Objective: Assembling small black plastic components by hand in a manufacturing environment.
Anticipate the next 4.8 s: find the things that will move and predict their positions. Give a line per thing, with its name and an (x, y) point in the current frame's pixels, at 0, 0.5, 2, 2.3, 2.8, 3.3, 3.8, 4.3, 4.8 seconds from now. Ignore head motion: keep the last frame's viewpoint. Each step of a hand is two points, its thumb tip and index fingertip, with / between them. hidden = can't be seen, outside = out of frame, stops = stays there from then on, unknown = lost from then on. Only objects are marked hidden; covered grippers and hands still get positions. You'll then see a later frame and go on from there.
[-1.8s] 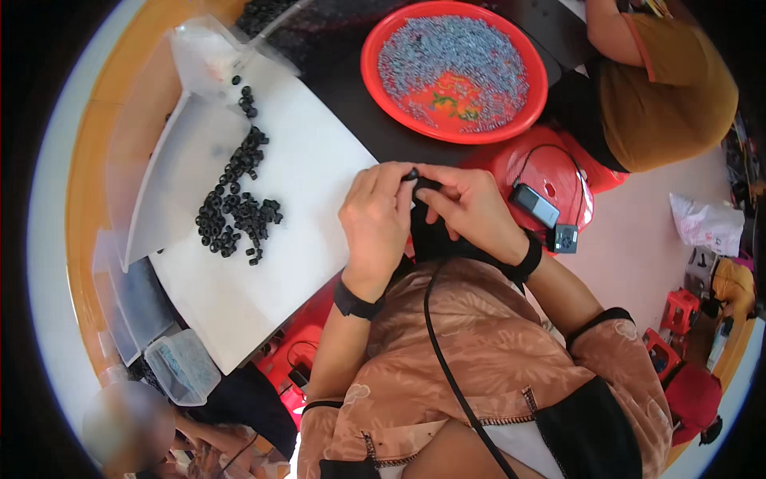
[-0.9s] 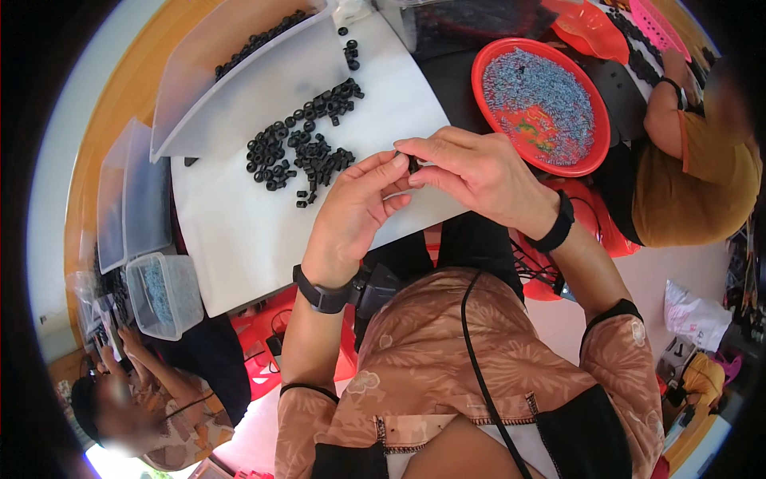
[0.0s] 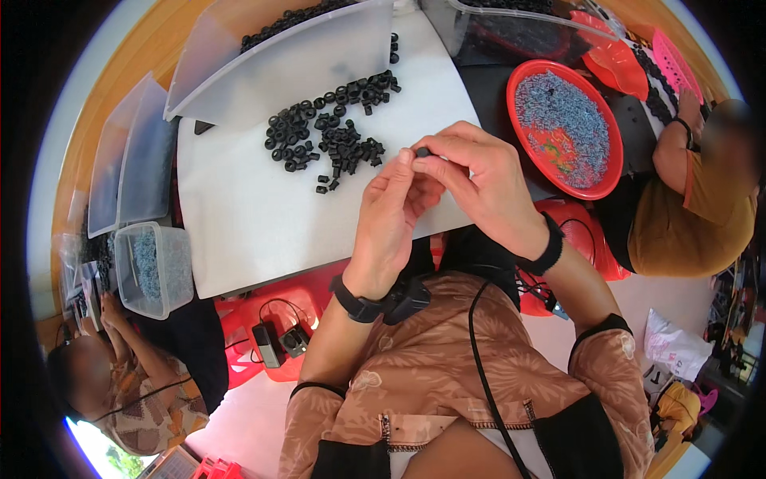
black plastic housing: (420, 153) (393, 147) (424, 178) (418, 170) (423, 176) (421, 174) (427, 171) (413, 164) (405, 168)
small black plastic plunger: hidden (414, 139) (430, 150) (432, 162) (429, 161) (425, 160) (429, 160) (423, 160) (414, 161)
left hand: (408, 154)/(438, 169) (393, 155)/(387, 136) (411, 171)/(425, 164) (412, 176)/(415, 157) (410, 170)/(423, 162) (410, 166)/(418, 159) (416, 167)/(421, 156) (409, 171)/(409, 148) (407, 175)/(403, 158)
right hand: (425, 164)/(423, 150) (410, 150)/(404, 143) (443, 154)/(434, 146) (441, 167)/(433, 158) (456, 169)/(436, 156) (439, 170)/(433, 163) (446, 168)/(438, 164) (437, 163)/(429, 163) (425, 170)/(420, 162)

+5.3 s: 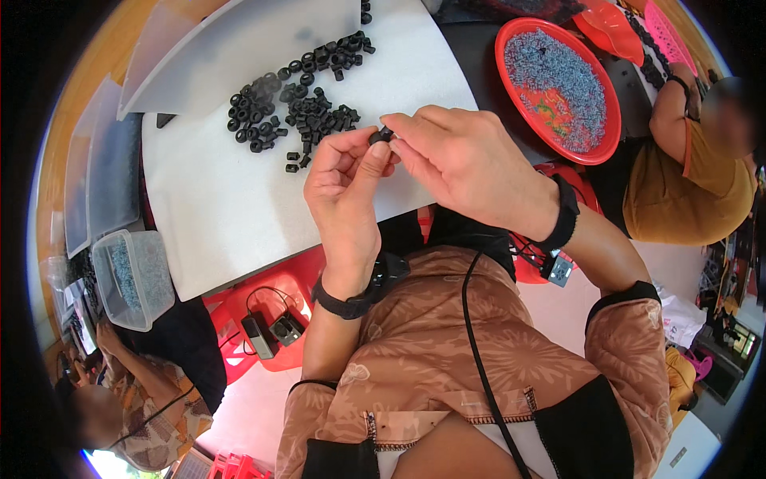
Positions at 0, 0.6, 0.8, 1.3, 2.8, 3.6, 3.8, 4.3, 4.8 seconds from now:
red plastic basin of springs: (558, 91) (558, 91) (558, 91) (558, 91) (558, 91) (564, 94) (546, 98) (536, 93) (536, 93)
black plastic housing: (378, 138) (388, 134) (396, 138) (409, 140) hidden hidden hidden hidden hidden
black plastic housing: hidden hidden hidden hidden hidden (404, 145) (406, 145) (409, 142) (420, 144)
left hand: (381, 145)/(375, 133) (375, 137)/(382, 122) (383, 145)/(402, 136) (398, 141)/(419, 129) (292, 168)/(305, 146) (394, 145)/(407, 126) (395, 144)/(408, 126) (398, 144)/(407, 124) (406, 145)/(417, 125)
right hand: (404, 162)/(401, 134) (407, 147)/(399, 114) (415, 149)/(406, 119) (428, 157)/(415, 119) (309, 98)/(316, 97) (530, 154)/(542, 148) (509, 154)/(516, 146) (542, 110)/(542, 111) (518, 93)/(525, 93)

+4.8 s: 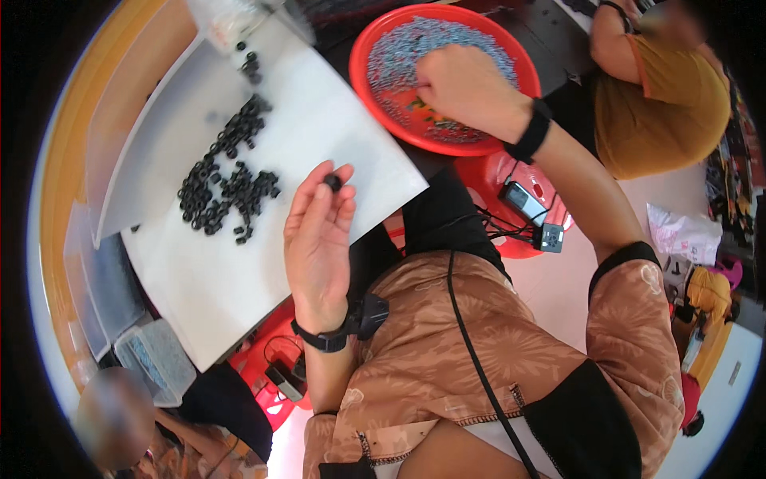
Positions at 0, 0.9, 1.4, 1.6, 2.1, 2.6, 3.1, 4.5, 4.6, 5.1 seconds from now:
black plastic housing: (333, 182) (346, 220) (298, 247) (293, 235) (294, 229) (290, 215) (297, 204) (306, 209) (304, 209) (309, 206)
small metal spring: hidden hidden (301, 246) (294, 234) (296, 227) (292, 214) hidden hidden hidden hidden
small black plastic plunger: hidden hidden hidden hidden (270, 140) (271, 177) (300, 197) stops
left hand: (318, 190)/(326, 164) (344, 227)/(329, 197) (292, 257)/(291, 230) (282, 246)/(283, 221) (276, 232)/(288, 217) (274, 222)/(284, 204) (295, 213)/(287, 192) (307, 212)/(302, 201) (304, 212)/(298, 200) (312, 209)/(303, 200)
right hand: (425, 83)/(433, 79) (352, 212)/(326, 189) (266, 163)/(275, 160) (259, 145)/(260, 133) (274, 138)/(276, 130) (281, 175)/(279, 170) (311, 199)/(312, 192) (315, 213)/(325, 202) (312, 215)/(319, 201) (317, 209)/(323, 196)

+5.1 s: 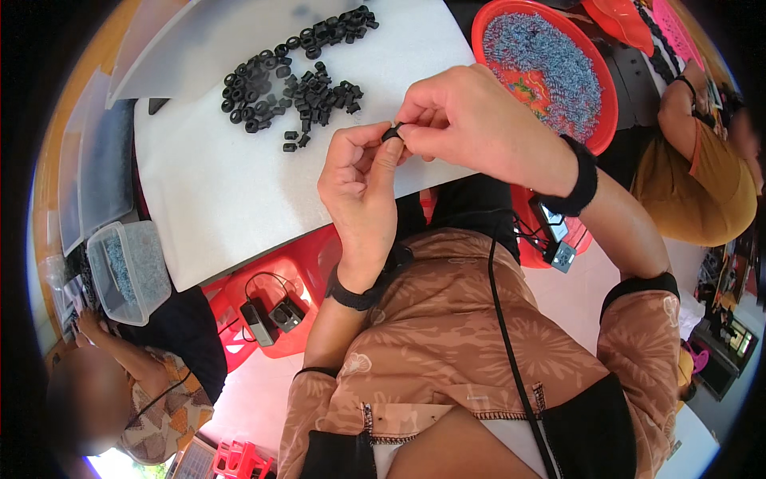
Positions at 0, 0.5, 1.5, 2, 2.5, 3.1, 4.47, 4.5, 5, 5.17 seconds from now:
black plastic housing: (391, 137) (394, 122) (410, 106) (416, 109) (424, 113) (437, 130) (434, 137) (434, 137) (420, 135) (430, 131)
left hand: (394, 140)/(387, 127) (385, 126)/(387, 113) (404, 113)/(412, 104) (410, 111)/(416, 95) (419, 121)/(423, 83) (436, 140)/(442, 104) (421, 128)/(429, 111) (420, 129)/(428, 112) (398, 127)/(425, 120) (407, 133)/(422, 117)
right hand: (409, 140)/(414, 131) (409, 138)/(414, 117) (434, 128)/(421, 87) (439, 128)/(432, 82) (448, 83)/(450, 167) (448, 101)/(476, 161) (439, 106)/(442, 158) (437, 106)/(438, 157) (433, 108)/(415, 155) (440, 103)/(433, 159)

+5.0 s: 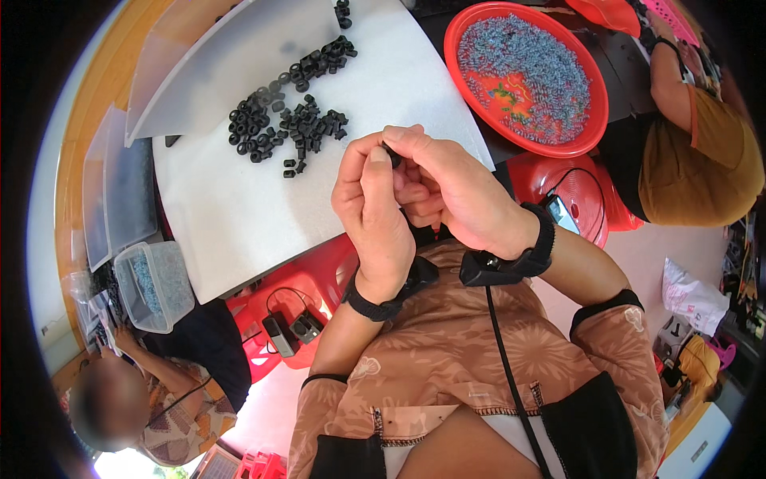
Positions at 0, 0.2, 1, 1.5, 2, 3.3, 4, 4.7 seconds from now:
black plastic housing: (391, 154) (400, 150) (404, 141) (406, 141) (404, 143) (393, 130) (390, 134) (401, 137)
left hand: (372, 150)/(398, 139) (380, 154)/(395, 137) (397, 154)/(399, 124) (396, 150)/(399, 128) (393, 149)/(397, 132) (396, 139)/(393, 122) (401, 140)/(380, 123) (409, 142)/(393, 130)
right hand: (396, 129)/(388, 173) (403, 123)/(404, 175) (408, 116)/(437, 160) (411, 120)/(431, 165) (408, 125)/(424, 164) (395, 106)/(424, 149) (385, 109)/(376, 149) (395, 115)/(413, 150)

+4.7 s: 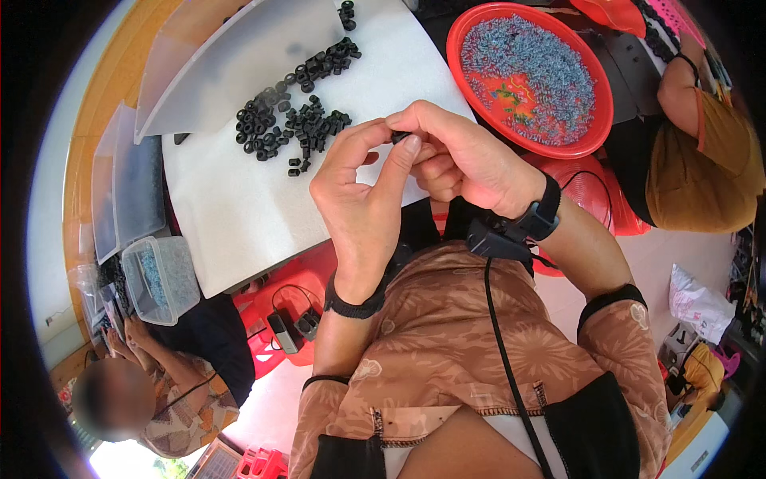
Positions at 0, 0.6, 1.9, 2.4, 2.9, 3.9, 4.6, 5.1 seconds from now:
small tangle of metal springs: hidden hidden hidden hidden hidden (524, 83) (536, 82) (529, 68)
left hand: (409, 143)/(394, 131) (412, 142)/(406, 124) (340, 176)/(337, 154) (323, 177)/(325, 153) (374, 149)/(384, 130) (508, 102)/(504, 90) (527, 86)/(526, 85) (525, 69)/(522, 69)
right hand: (395, 115)/(413, 151) (408, 115)/(440, 149) (309, 51)/(314, 57) (325, 90)/(324, 83) (481, 106)/(476, 97) (535, 87)/(526, 79) (548, 98)/(547, 78) (538, 70)/(529, 86)

